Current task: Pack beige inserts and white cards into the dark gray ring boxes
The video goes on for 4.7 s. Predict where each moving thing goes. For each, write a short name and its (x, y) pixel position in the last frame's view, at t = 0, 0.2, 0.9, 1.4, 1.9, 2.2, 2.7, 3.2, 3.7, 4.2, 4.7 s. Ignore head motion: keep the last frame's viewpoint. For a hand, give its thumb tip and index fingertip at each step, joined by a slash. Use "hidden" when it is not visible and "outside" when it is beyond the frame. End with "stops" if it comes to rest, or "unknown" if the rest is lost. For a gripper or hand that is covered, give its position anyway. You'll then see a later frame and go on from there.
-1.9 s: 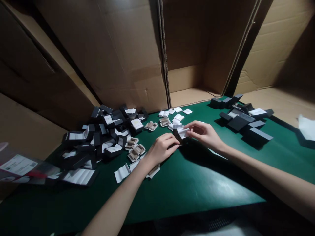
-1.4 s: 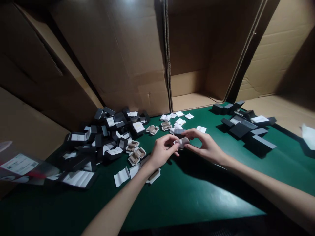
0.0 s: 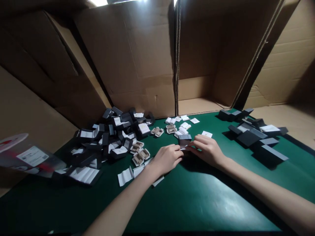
small white card: (207, 134) (207, 134) (207, 134) (207, 134) (207, 134) (207, 134) (207, 134) (200, 136) (195, 134) (196, 139) (199, 142)
left hand: (182, 159)/(182, 158) (182, 159)/(183, 158) (180, 157)/(181, 160) (181, 156)/(183, 155) (181, 156)/(184, 155) (181, 155)/(183, 155) (182, 154)/(180, 151) (178, 144)/(178, 129) (175, 142)/(179, 135) (176, 141)/(176, 134) (175, 141)/(176, 138)
right hand: (189, 145)/(192, 149) (189, 147)/(190, 151) (190, 149)/(187, 150) (198, 150)/(185, 148) (195, 150)/(187, 149) (194, 151)/(184, 149) (210, 132)/(205, 131) (206, 138)/(202, 134) (200, 139)/(202, 139) (202, 140)/(195, 135) (198, 141)/(195, 138)

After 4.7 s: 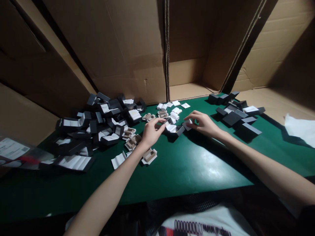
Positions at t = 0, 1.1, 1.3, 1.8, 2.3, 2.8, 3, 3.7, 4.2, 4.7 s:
dark gray ring box: (174, 129) (180, 137) (180, 137) (181, 140) (179, 141) (171, 139) (172, 139) (168, 137) (170, 134) (171, 132)
small white card: (188, 125) (176, 130) (176, 131) (176, 134) hidden hidden hidden hidden hidden hidden
folded white-and-beige insert: (174, 117) (174, 117) (174, 117) (174, 117) (174, 117) (174, 117) (173, 119) (185, 126) (181, 128) (175, 138)
left hand: (165, 125)/(166, 122) (171, 130)/(173, 127) (173, 130)/(174, 128) (176, 130)/(175, 128) (174, 134)/(176, 127) (168, 133)/(171, 128) (168, 132)/(170, 126) (166, 129)/(167, 124) (165, 128)/(167, 123) (167, 129)/(172, 125)
right hand: (187, 124)/(184, 122) (180, 130)/(181, 128) (179, 130)/(180, 128) (177, 131)/(180, 128) (176, 132)/(177, 129) (178, 126)/(174, 120) (176, 130)/(173, 122) (186, 132)/(182, 124) (184, 132)/(181, 126) (179, 144)/(174, 140)

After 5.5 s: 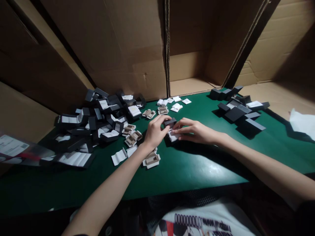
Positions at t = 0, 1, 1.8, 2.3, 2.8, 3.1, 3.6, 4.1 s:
folded white-and-beige insert: (174, 135) (173, 134) (173, 133) (172, 127) stops
left hand: (167, 126)/(172, 121) (166, 125)/(170, 119) (172, 126)/(172, 124) (174, 131)/(174, 128) (172, 128)/(174, 129) (173, 127)/(174, 128) (172, 127)/(173, 127) (170, 130)/(170, 131)
right hand: (180, 139)/(172, 136) (179, 134)/(173, 134) (180, 133)/(175, 131) (178, 132)/(178, 131) (176, 130)/(178, 132) stops

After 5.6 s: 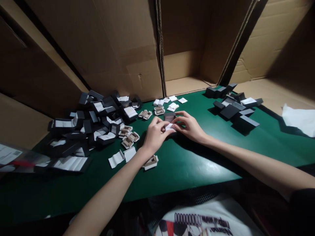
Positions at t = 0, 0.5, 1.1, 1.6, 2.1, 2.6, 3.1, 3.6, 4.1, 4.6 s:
dark gray ring box: (170, 123) (169, 125) (169, 125) (172, 126) (171, 128) (168, 127) (125, 115) (120, 115) (118, 117) (128, 118)
folded white-and-beige insert: (170, 127) (171, 131) (170, 132) (173, 132) (172, 131) (169, 130) (128, 115) (120, 115) hidden hidden
folded white-and-beige insert: (116, 159) (116, 159) (116, 159) (116, 159) (116, 159) (116, 159) (116, 159) (116, 159) (126, 158) (136, 155)
beige cardboard insert: (150, 161) (150, 161) (150, 161) (150, 161) (150, 161) (150, 161) (150, 161) (143, 162) (154, 158) (193, 148)
creased white card: (130, 154) (130, 154) (130, 154) (130, 154) (130, 154) (130, 154) (130, 154) (130, 154) (157, 149) (180, 144)
left hand: (172, 129)/(171, 125) (168, 126)/(169, 128) (168, 127)/(170, 127) (169, 127)/(173, 127) (168, 126)/(172, 126) (164, 123)/(167, 122) (128, 114)/(124, 113) (125, 114)/(120, 111) (121, 116)/(118, 113) (133, 124)/(129, 123)
right hand: (174, 126)/(173, 126) (174, 125)/(173, 128) (173, 126)/(176, 125) (173, 126)/(177, 118) (173, 124)/(175, 121) (172, 125)/(171, 119) (173, 123)/(171, 121) (139, 176)/(128, 152) (126, 164)/(122, 148) (169, 138)/(163, 131)

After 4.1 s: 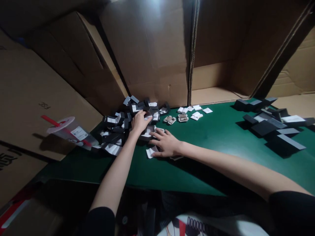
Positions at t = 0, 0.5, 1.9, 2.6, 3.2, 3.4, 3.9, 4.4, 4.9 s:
dark gray ring box: (149, 117) (157, 119) hidden hidden hidden hidden hidden hidden hidden
dark gray ring box: (251, 120) (251, 120) (251, 120) (253, 118) (207, 123) (197, 133) (202, 128) (204, 127) (205, 125)
folded white-and-beige insert: (152, 152) (160, 152) (178, 149) (191, 134) (186, 128) (176, 124) (178, 124) (188, 124) (200, 134)
beige cardboard insert: (176, 157) (216, 155) (233, 148) (233, 148) hidden hidden hidden hidden hidden
beige cardboard insert: hidden hidden (225, 128) (234, 122) stops
creased white card: (177, 150) (202, 150) (216, 141) stops
left hand: (151, 117)/(149, 114) (161, 125)/(157, 123) (186, 154)/(188, 137) (196, 135)/(198, 122) (185, 131)/(192, 124) (175, 129)/(183, 121) (177, 127)/(179, 115) (191, 126)/(188, 117) (203, 137)/(201, 125)
right hand: (153, 157)/(150, 143) (191, 142)/(186, 135) (220, 122)/(222, 125) (244, 121)/(254, 122) (212, 133)/(207, 133) (201, 143)/(197, 142) (204, 135)/(200, 136) (207, 132)/(203, 129) (207, 133)/(205, 131)

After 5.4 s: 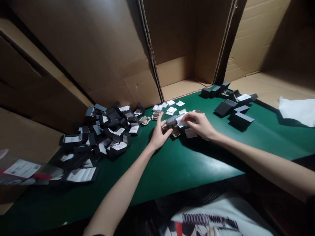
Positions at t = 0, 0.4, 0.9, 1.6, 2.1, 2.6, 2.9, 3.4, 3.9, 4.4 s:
dark gray ring box: (173, 127) (175, 130) (163, 124) (170, 128) (172, 129) (176, 131) (177, 132) (176, 129) (174, 128) (172, 129)
folded white-and-beige insert: (182, 120) (180, 123) (179, 122) (181, 122) (183, 124) (178, 128) (176, 132) (175, 130) (174, 130) (172, 131)
left hand: (172, 129)/(166, 113) (172, 128)/(170, 119) (161, 119)/(161, 115) (165, 121)/(168, 123) (170, 124)/(170, 121) (172, 125)/(172, 121) (174, 126)/(173, 122) (172, 125)/(171, 121) (170, 125)/(169, 121) (175, 131)/(170, 121)
right hand: (186, 122)/(183, 123) (186, 124)/(181, 125) (184, 124)/(181, 124) (183, 124)/(182, 115) (184, 120)/(181, 116) (180, 128)/(179, 123) (178, 131)/(177, 129) (185, 127)/(178, 131) (188, 130)/(176, 135) (186, 133)/(174, 135)

